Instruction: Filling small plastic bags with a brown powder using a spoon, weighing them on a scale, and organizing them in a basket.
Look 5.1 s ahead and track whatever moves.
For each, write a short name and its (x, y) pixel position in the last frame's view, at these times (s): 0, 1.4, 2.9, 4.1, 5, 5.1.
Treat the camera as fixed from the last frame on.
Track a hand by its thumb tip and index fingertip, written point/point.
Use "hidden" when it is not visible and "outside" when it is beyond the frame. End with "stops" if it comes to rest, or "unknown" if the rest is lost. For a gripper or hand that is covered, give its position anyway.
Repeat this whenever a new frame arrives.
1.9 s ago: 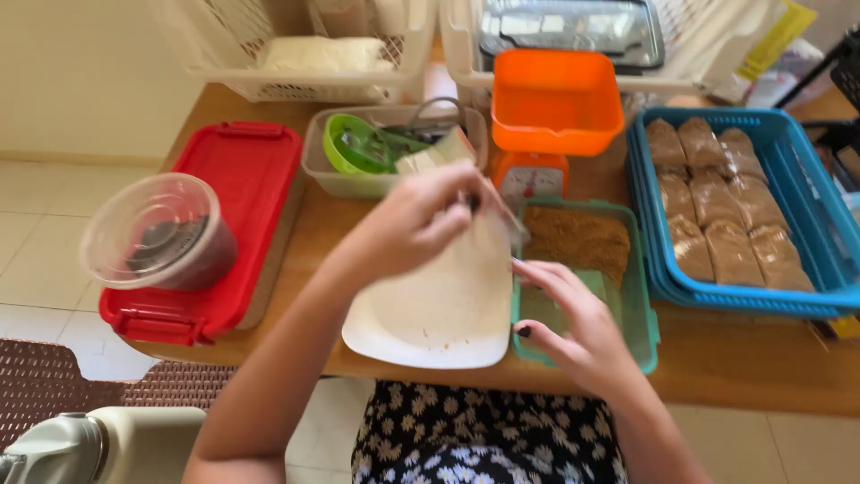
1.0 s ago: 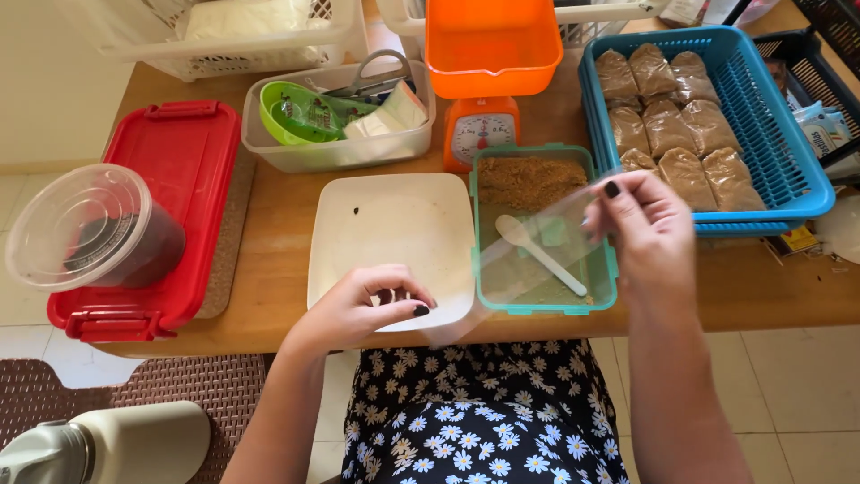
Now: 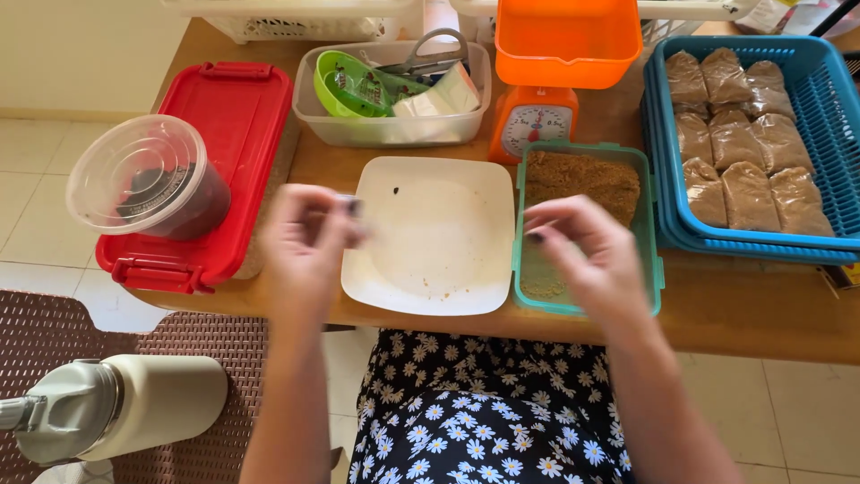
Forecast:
small clear plastic bag: (443, 231) (497, 214) (536, 212) (536, 216) (537, 198) (535, 201)
white plastic spoon: (583, 259) (583, 259) (569, 253) (587, 227) (587, 211) (594, 209)
left hand: (347, 204)/(343, 202) (514, 221)/(518, 213) (533, 204)/(534, 199) (531, 209)/(533, 201) (539, 184)/(539, 178) (537, 192)/(535, 186)
right hand: (536, 232)/(526, 210) (529, 238)/(528, 240) (594, 273)/(600, 270) (596, 249)/(595, 234) (601, 233)/(602, 219) (609, 233)/(612, 218)

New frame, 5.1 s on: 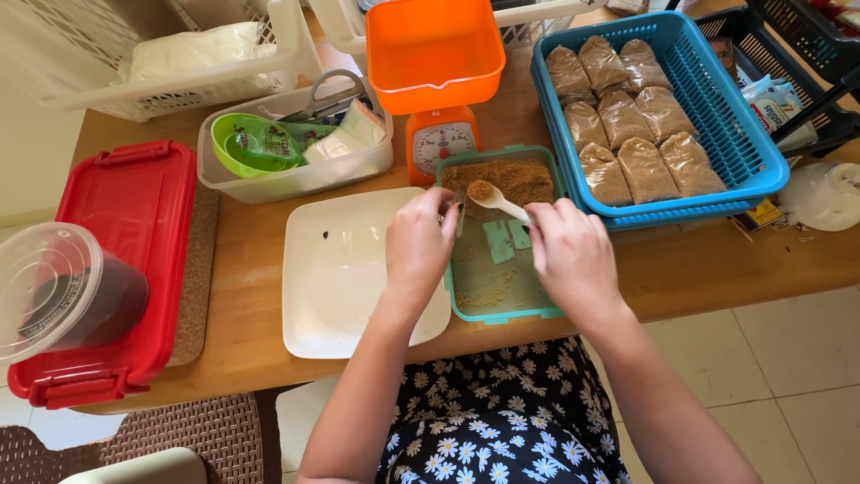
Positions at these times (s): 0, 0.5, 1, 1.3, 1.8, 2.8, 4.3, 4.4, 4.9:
small clear plastic bag: (456, 215) (464, 188) (462, 192) (464, 193) (467, 197) (450, 186) (454, 189) (457, 190) (458, 197)
white plastic spoon: (512, 210) (537, 172) (529, 178) (524, 181) (503, 172) (526, 225) (531, 189) (528, 184) (516, 192)
left hand: (454, 206)/(452, 200) (456, 177)/(454, 174) (460, 174)/(463, 171) (463, 174)/(465, 174) (464, 170)/(463, 169) (433, 167)/(436, 165) (443, 172)/(445, 169) (444, 171)/(447, 169) (458, 173)/(459, 173)
right hand: (530, 229)/(530, 214) (566, 183)/(556, 169) (562, 187)/(551, 175) (551, 185)/(545, 177) (528, 153)/(521, 162) (548, 234)/(549, 230) (563, 213)/(555, 197) (564, 204)/(556, 188) (549, 198)/(541, 188)

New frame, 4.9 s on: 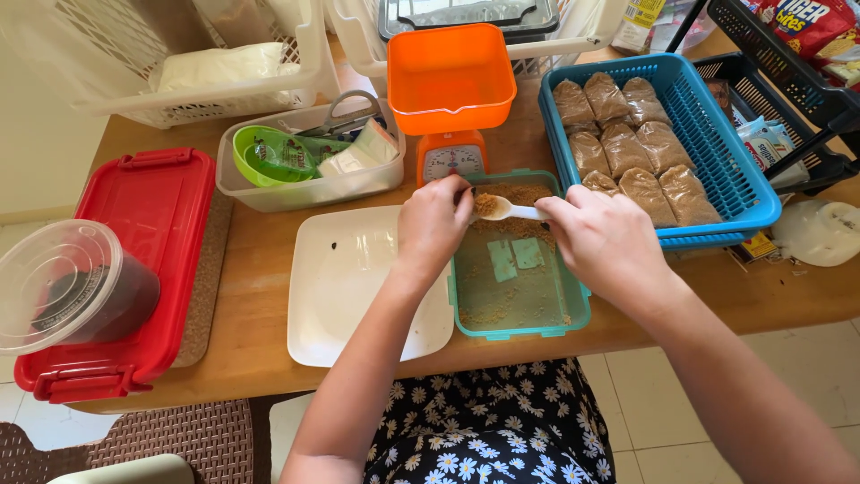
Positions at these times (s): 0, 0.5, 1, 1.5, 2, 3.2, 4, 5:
small clear plastic bag: (466, 215) (471, 214) (460, 216) (438, 195) (460, 207) (457, 199) (472, 207) (441, 212)
white plastic spoon: (524, 212) (504, 197) (494, 185) (556, 183) (531, 214) (503, 216) (535, 198) (476, 170)
left hand: (468, 192)/(469, 192) (476, 191)/(473, 192) (456, 181)/(455, 179) (422, 166)/(423, 169) (454, 183)/(456, 179) (447, 185)/(446, 178) (468, 183)/(465, 181) (440, 172)/(438, 173)
right hand: (555, 220)/(548, 210) (530, 189)/(520, 186) (524, 178)/(508, 174) (582, 189)/(577, 181) (554, 229)/(544, 213) (518, 236)/(516, 219) (564, 215)/(554, 196) (511, 155)/(505, 170)

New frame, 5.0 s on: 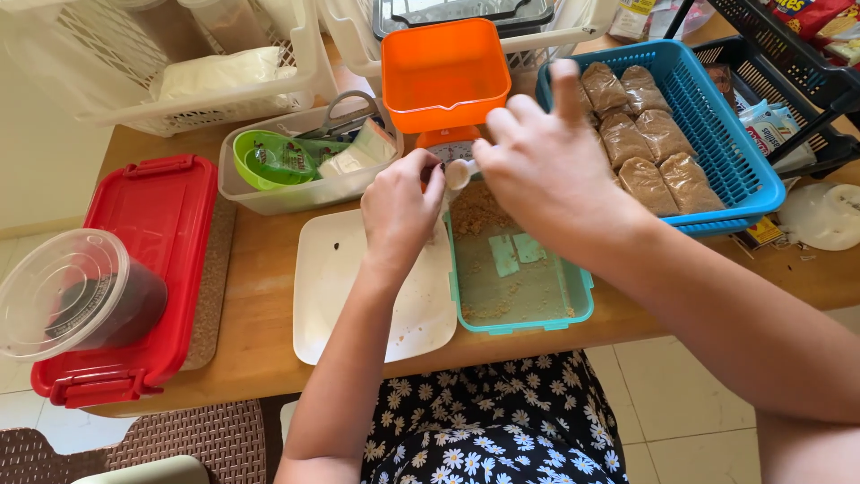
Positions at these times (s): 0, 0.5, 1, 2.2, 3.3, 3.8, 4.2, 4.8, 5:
small clear plastic bag: (441, 210) (448, 199) (455, 199) (463, 197) (467, 205) (441, 216) (439, 215) (448, 200) (450, 199)
white plastic spoon: (473, 167) (527, 241) (494, 229) (549, 201) (517, 193) (455, 182) (484, 170) (491, 255) (486, 238)
left hand: (437, 169)/(436, 171) (437, 175)/(439, 172) (446, 183)/(447, 180) (451, 180)/(451, 178) (467, 179)/(464, 181) (436, 170)/(436, 168) (432, 171)/(431, 172) (435, 177)/(438, 175) (438, 177)/(440, 177)
right hand: (507, 150)/(502, 166) (552, 258)/(548, 249) (513, 240)/(510, 235) (572, 228)/(566, 204) (545, 196)/(544, 193) (477, 170)/(474, 169) (529, 160)/(512, 173) (509, 266)/(512, 269) (499, 252)/(504, 253)

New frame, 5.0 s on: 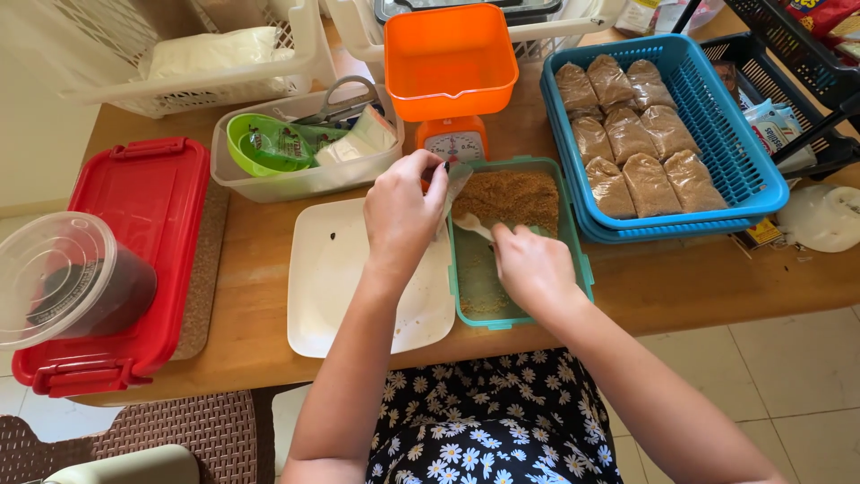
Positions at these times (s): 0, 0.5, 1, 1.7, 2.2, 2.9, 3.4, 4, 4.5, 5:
small clear plastic bag: (451, 192) (457, 192) (458, 192) (465, 203) (464, 205) (452, 189) (455, 193) stops
white plastic spoon: (485, 233) (489, 223) (518, 218) (524, 192) (498, 179) (510, 149) (516, 232) (489, 219) (513, 216) (519, 186)
left hand: (440, 170)/(441, 169) (445, 174)/(448, 172) (446, 174)/(448, 172) (461, 177)/(462, 177) (464, 176)/(463, 176) (438, 167)/(439, 171) (447, 174)/(447, 171) stops
right hand: (498, 247)/(503, 248) (506, 238)/(505, 230) (539, 244)/(535, 225) (562, 208)/(549, 193) (523, 169)/(519, 172) (563, 149)/(546, 163) (538, 250)/(533, 239) (512, 233)/(507, 217) (535, 241)/(530, 226) (549, 205)/(542, 189)

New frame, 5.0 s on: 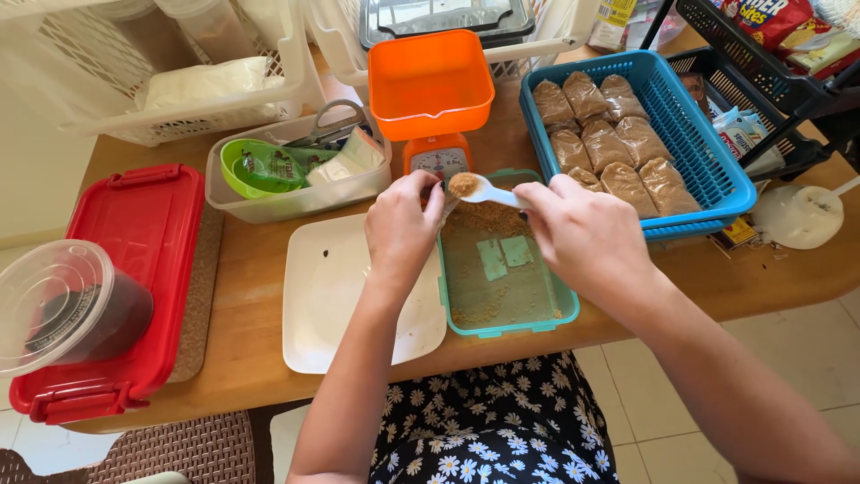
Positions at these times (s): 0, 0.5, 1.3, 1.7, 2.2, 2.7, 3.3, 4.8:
small clear plastic bag: (446, 208) (442, 217) (430, 223) (440, 205) (441, 209) stops
white plastic spoon: (501, 196) (479, 199) (455, 189) (525, 172) (493, 245) (468, 233) (474, 229) (498, 198)
right hand: (531, 214)/(524, 199) (507, 195)/(508, 201) (483, 174)/(473, 179) (555, 179)/(553, 171) (508, 254)/(511, 253) (487, 252)/(481, 234) (497, 244)/(491, 227) (530, 209)/(520, 196)

